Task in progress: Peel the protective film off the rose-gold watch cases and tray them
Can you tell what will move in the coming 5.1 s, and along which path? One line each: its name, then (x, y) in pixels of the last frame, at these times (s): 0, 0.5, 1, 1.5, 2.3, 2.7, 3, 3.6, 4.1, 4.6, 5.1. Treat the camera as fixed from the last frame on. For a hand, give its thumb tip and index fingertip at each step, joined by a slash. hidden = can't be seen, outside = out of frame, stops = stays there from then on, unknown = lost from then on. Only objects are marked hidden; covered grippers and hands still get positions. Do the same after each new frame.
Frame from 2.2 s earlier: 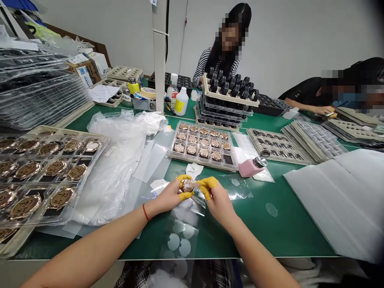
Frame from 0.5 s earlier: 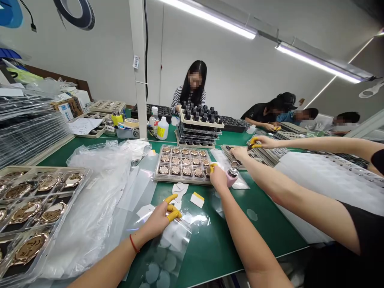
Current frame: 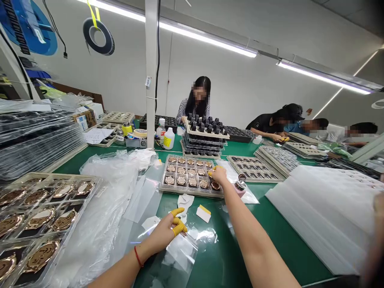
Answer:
rose-gold watch case: (212, 173) (180, 222) (185, 222) (177, 214) (169, 203) (174, 207) (176, 208) (177, 210) (175, 209) (181, 215) (181, 215)
white scraper card with yellow edge: (203, 214) (203, 214) (203, 214) (203, 214) hidden hidden hidden hidden hidden hidden (189, 211)
small white wiping cloth: (185, 202) (185, 202) (184, 202) (177, 223) (186, 199) stops
clear sheet of round protective films: (177, 258) (171, 269) (175, 265) (168, 265) (173, 255) (171, 257) (169, 259) (170, 263) (169, 263) (174, 261) (175, 262)
left hand: (185, 223)/(186, 222) (187, 228)/(186, 204) (188, 234)/(188, 215) (185, 226)/(183, 208) (176, 209)/(167, 195) (179, 214)/(174, 199) (180, 217)/(177, 201) (181, 219)/(180, 204) (180, 218)/(176, 203) (185, 225)/(183, 207) (186, 225)/(184, 208)
right hand: (210, 173)/(212, 171) (181, 223)/(177, 205) (188, 209)/(184, 208) (180, 221)/(176, 224) (188, 207)/(188, 220) (187, 215)/(184, 213) (191, 215)/(190, 217) (189, 217)/(187, 219) (188, 212)/(188, 215) (185, 212)/(184, 218) (185, 212)/(186, 219)

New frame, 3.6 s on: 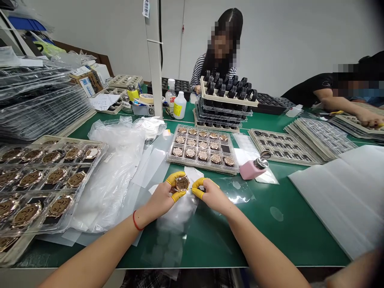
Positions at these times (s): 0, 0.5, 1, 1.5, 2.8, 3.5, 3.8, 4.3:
left hand: (186, 192)/(186, 177) (185, 190)/(182, 175) (190, 198)/(189, 180) (191, 198)/(189, 181) (189, 195)/(189, 182) (189, 194)/(188, 180) (190, 196)/(190, 182) (188, 193)/(186, 180)

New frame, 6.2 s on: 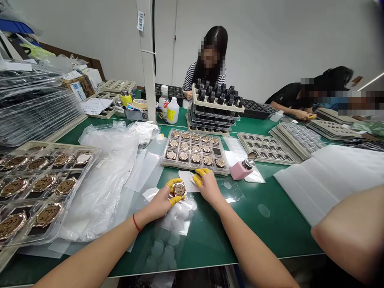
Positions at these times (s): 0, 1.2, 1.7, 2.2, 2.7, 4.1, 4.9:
rose-gold watch case: (179, 190) (217, 152) stops
rose-gold watch case: (215, 141) hidden (197, 155) (174, 188) (176, 188) (177, 185) (179, 188)
small white wiping cloth: (186, 178) (186, 178) (186, 178) (186, 180) (184, 186) (184, 179) (184, 179)
clear sheet of round protective films: (170, 234) (174, 223) (168, 231) (171, 234) (169, 231) (171, 225) (172, 228)
left hand: (183, 196)/(182, 181) (181, 195)/(184, 196) (180, 192)/(182, 187) (181, 194)/(179, 178) (182, 197)/(182, 182) (181, 194)/(180, 178) (183, 199)/(183, 182)

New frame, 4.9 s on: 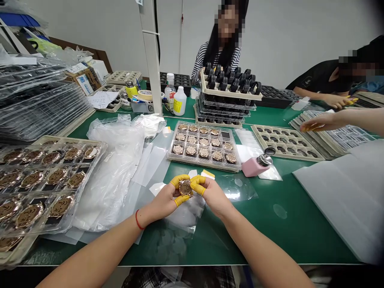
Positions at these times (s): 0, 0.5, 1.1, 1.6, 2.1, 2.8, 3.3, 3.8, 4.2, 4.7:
rose-gold watch case: (185, 187) (185, 184) (180, 185) (183, 189) (182, 186) (179, 185) (183, 186) (229, 132) (228, 133) (226, 134)
rose-gold watch case: (215, 132) (215, 132) (215, 132) (215, 132) (215, 132) (215, 132) (215, 132) (215, 132) (215, 133) (208, 139)
white scraper card with yellow edge: (208, 174) (206, 179) (190, 186) (191, 185) (194, 184) (189, 186) (195, 180) (203, 176) stops
clear sheet of round protective films: (178, 226) (178, 226) (175, 229) (175, 230) (175, 231) (170, 232) (170, 234) (173, 231) (177, 225) (170, 229)
left hand: (189, 197)/(190, 179) (190, 194)/(188, 176) (189, 193)/(187, 177) (189, 194)/(190, 180) (189, 194)/(188, 177) (189, 192)/(188, 176) (189, 196)/(189, 175) (188, 197)/(192, 198) (187, 197)/(193, 183) (184, 190)/(188, 182)
right hand: (191, 187)/(192, 189) (204, 179)/(202, 177) (191, 188)/(186, 186) (190, 186)/(188, 187) (198, 179)/(193, 179) (190, 193)/(182, 194) (194, 178)/(191, 171) (232, 127)/(230, 124) (215, 130)/(217, 130) (203, 141)/(202, 138)

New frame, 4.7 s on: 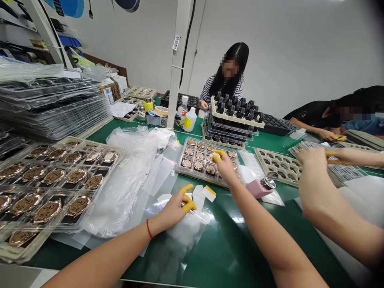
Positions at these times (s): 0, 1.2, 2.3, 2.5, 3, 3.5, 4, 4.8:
rose-gold watch case: (217, 157) (193, 197) (191, 189) (193, 191) (198, 198) (198, 200) (196, 196) (194, 198)
white scraper card with yellow edge: (209, 193) (209, 193) (209, 193) (209, 193) (209, 193) (209, 193) (209, 194) (198, 196)
small white wiping cloth: (198, 196) (194, 205) (199, 190) stops
clear sheet of round protective films: (179, 242) (181, 240) (187, 223) (185, 229) (188, 236) (187, 236) (188, 236) (184, 236)
left hand: (194, 204)/(197, 196) (200, 209)/(200, 194) (193, 196)/(190, 180) (194, 200)/(193, 183) (199, 209)/(198, 191) (200, 211)/(199, 193) (200, 206)/(196, 190) (199, 205)/(199, 192)
right hand: (212, 158)/(212, 155) (194, 203)/(190, 204) (204, 195)/(202, 195) (203, 199)/(206, 203) (204, 196)/(200, 197) (201, 196)/(198, 199) (210, 197)/(212, 194) (201, 197)/(197, 197)

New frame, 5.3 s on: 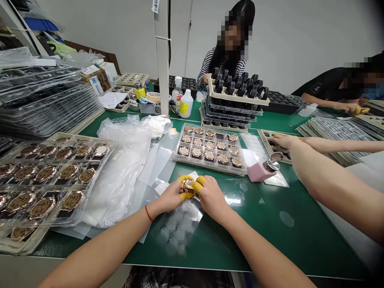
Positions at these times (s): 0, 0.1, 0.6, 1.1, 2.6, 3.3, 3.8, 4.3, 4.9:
rose-gold watch case: (188, 186) (188, 187) (189, 185) (189, 186) (192, 185) (210, 154) (220, 137) stops
rose-gold watch case: (209, 134) (209, 134) (209, 134) (209, 134) (209, 134) (209, 134) (187, 166) (181, 192) (186, 192)
white scraper card with yellow edge: (200, 182) (201, 182) (205, 181) (201, 184) (209, 180) stops
small white wiping cloth: (194, 175) (194, 175) (194, 175) (194, 175) (194, 175) (194, 175) (194, 175) (192, 178) (190, 182)
clear sheet of round protective films: (179, 225) (179, 226) (180, 225) (180, 227) (177, 229) (188, 208) hidden hidden (174, 227)
left hand: (197, 193)/(197, 182) (197, 193)/(196, 182) (195, 194)/(194, 179) (196, 195)/(195, 179) (196, 193)/(194, 173) (192, 191)/(194, 177) (194, 194)/(189, 169) (191, 212)/(190, 181) (196, 204)/(196, 189)
right hand: (200, 190)/(192, 190) (200, 192)/(193, 192) (208, 180)/(205, 173) (203, 185)/(205, 185) (196, 180)/(194, 169) (211, 126)/(215, 124) (185, 161)/(188, 155) (199, 185)/(198, 181) (195, 191)/(191, 188)

